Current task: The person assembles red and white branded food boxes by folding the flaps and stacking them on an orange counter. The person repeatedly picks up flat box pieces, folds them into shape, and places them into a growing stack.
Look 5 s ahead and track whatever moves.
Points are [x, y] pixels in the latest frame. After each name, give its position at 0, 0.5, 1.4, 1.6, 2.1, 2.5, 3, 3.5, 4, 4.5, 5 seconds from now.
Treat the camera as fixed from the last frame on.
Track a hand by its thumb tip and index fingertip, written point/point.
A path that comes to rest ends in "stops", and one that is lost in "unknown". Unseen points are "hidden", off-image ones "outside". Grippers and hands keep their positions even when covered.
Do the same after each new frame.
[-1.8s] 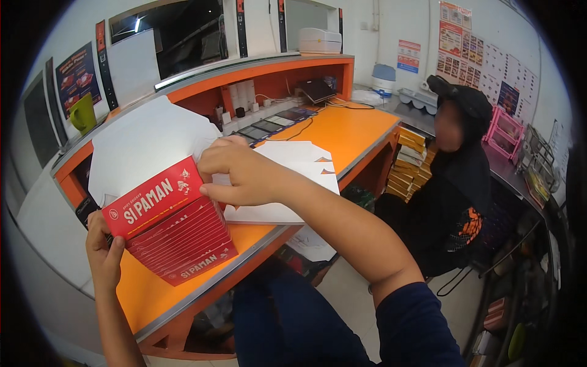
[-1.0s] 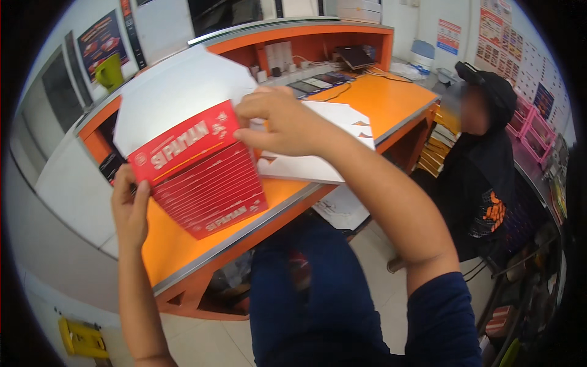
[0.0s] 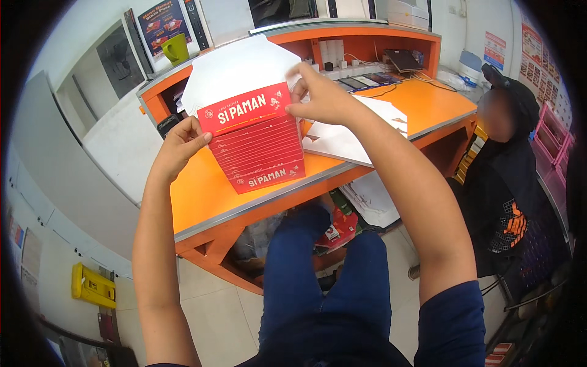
stack of nested red food boxes: [260, 156] [260, 156] [261, 155] [261, 157] [263, 156] [260, 153] [264, 154] [243, 158] [235, 160] [238, 158] [255, 155]
red and white folded food box: [243, 94] [245, 96] [247, 107] [247, 112] [247, 112] [246, 112] [248, 112] [245, 108] [246, 107] [243, 106] [242, 110]
left hand: [212, 133]/[201, 138] [215, 137]/[207, 137] [203, 119]/[218, 121] [205, 127]/[210, 133] [208, 131]/[221, 123] [201, 140]/[205, 114] [205, 136]/[205, 115] [216, 147]/[212, 144] [219, 145]/[211, 145] [218, 149]/[212, 143] [219, 152]/[211, 147]
right hand: [290, 108]/[287, 92] [296, 110]/[282, 89] [288, 92]/[276, 99] [287, 97]/[279, 102] [291, 104]/[279, 103] [301, 109]/[292, 92] [306, 120]/[299, 109] [256, 155]/[253, 133] [237, 159]/[237, 146] [243, 157]/[242, 136] [271, 119]/[277, 106]

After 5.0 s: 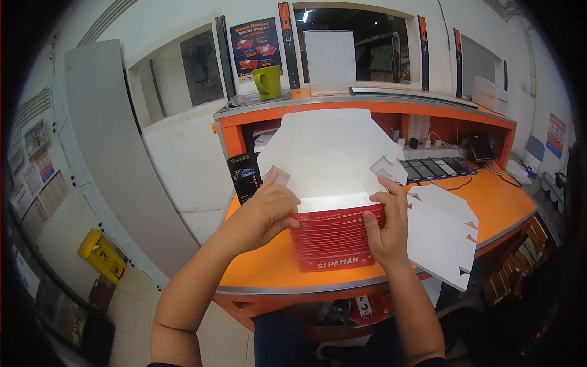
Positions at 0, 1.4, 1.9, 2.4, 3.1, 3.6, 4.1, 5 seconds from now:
stack of nested red food boxes: [334, 240] [278, 252] [318, 247] stops
red and white folded food box: [336, 190] [271, 202] [315, 194] hidden hidden hidden hidden hidden
red and white folded food box: hidden [374, 162] [387, 113] [321, 171] [317, 175] [317, 175] [295, 171] [309, 172]
left hand: [298, 227]/[291, 219] [254, 256]/[215, 216] [289, 242]/[250, 198] [269, 202]/[270, 187] [270, 208]/[263, 202] [272, 216]/[255, 213] [241, 204]/[245, 184] [242, 199]/[244, 189]
right hand: [364, 211]/[372, 196] [397, 185]/[402, 178] [433, 159]/[439, 155] [376, 198]/[376, 172] [369, 211]/[379, 204] [367, 212]/[381, 208] [347, 210]/[358, 203] [352, 209]/[357, 198]

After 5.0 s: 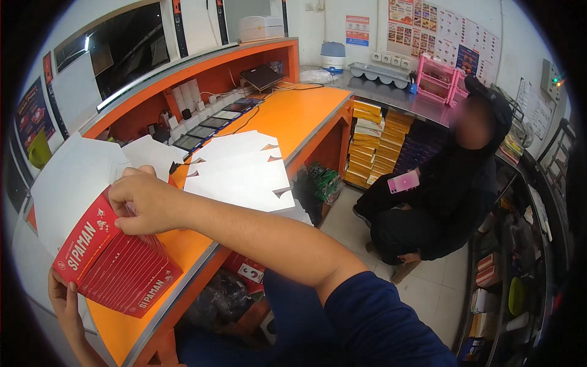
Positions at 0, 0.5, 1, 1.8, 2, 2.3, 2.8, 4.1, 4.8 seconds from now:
stack of nested red food boxes: [130, 275] [130, 275] [129, 277] [130, 276] [125, 280] [128, 271] [136, 271] [134, 264] [134, 264]
red and white folded food box: [84, 220] [89, 230] [84, 232] [87, 232] [80, 238] [99, 228] [103, 227] hidden hidden
red and white folded food box: [154, 161] [154, 161] [154, 161] [154, 161] [154, 161] [154, 161] [157, 156] [79, 205] [85, 202]
left hand: [71, 282]/[68, 272] [69, 284]/[61, 264] [54, 281]/[62, 251] [60, 278]/[72, 265] [63, 283]/[62, 254] [82, 303]/[66, 274] [119, 296]/[98, 283] [79, 259]/[76, 258] [80, 262]/[75, 264]
right hand: [123, 227]/[121, 214] [123, 228]/[114, 217] [100, 204]/[103, 212] [108, 210]/[111, 218] [108, 212]/[102, 207] [179, 180]/[177, 168] [169, 189]/[172, 184] [132, 198]/[136, 187] [131, 206]/[140, 195]

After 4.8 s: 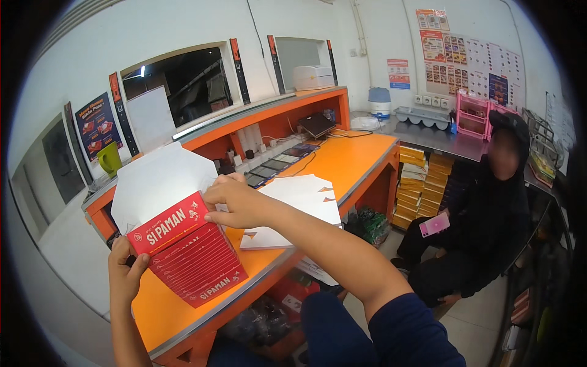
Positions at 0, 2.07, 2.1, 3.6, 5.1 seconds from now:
stack of nested red food boxes: [197, 266] [185, 267] [187, 265] [181, 263] [207, 229]
red and white folded food box: [165, 209] [160, 215] [163, 212] [163, 209] [182, 185]
left hand: [147, 254]/[138, 256] [136, 255]/[136, 231] [133, 256]/[130, 230] [142, 273]/[153, 260] [200, 257]/[169, 241]
right hand: [207, 221]/[216, 214] [204, 224]/[204, 194] [204, 228]/[204, 197] [211, 242]/[212, 221] [277, 249]/[274, 231]

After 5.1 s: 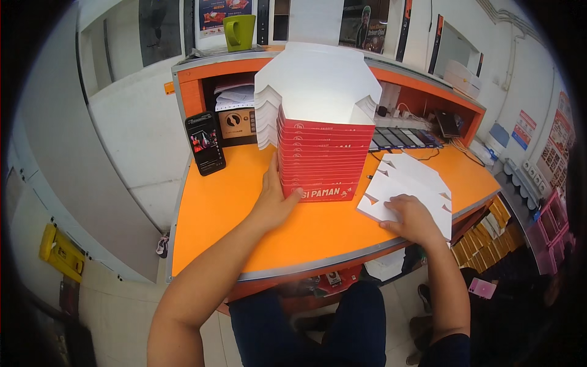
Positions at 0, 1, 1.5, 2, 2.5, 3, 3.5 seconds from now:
left hand: [299, 190]/[269, 154] [295, 199]/[266, 161] [293, 198]/[268, 162] [293, 181]/[264, 142] [291, 173]/[262, 134] [294, 177]/[266, 139] [284, 189]/[261, 157]
right hand: [383, 226]/[388, 206] [382, 223]/[386, 206] [382, 220]/[385, 207] [385, 214]/[387, 208] [383, 209]/[390, 206] [384, 219]/[392, 208] [377, 217]/[384, 201]

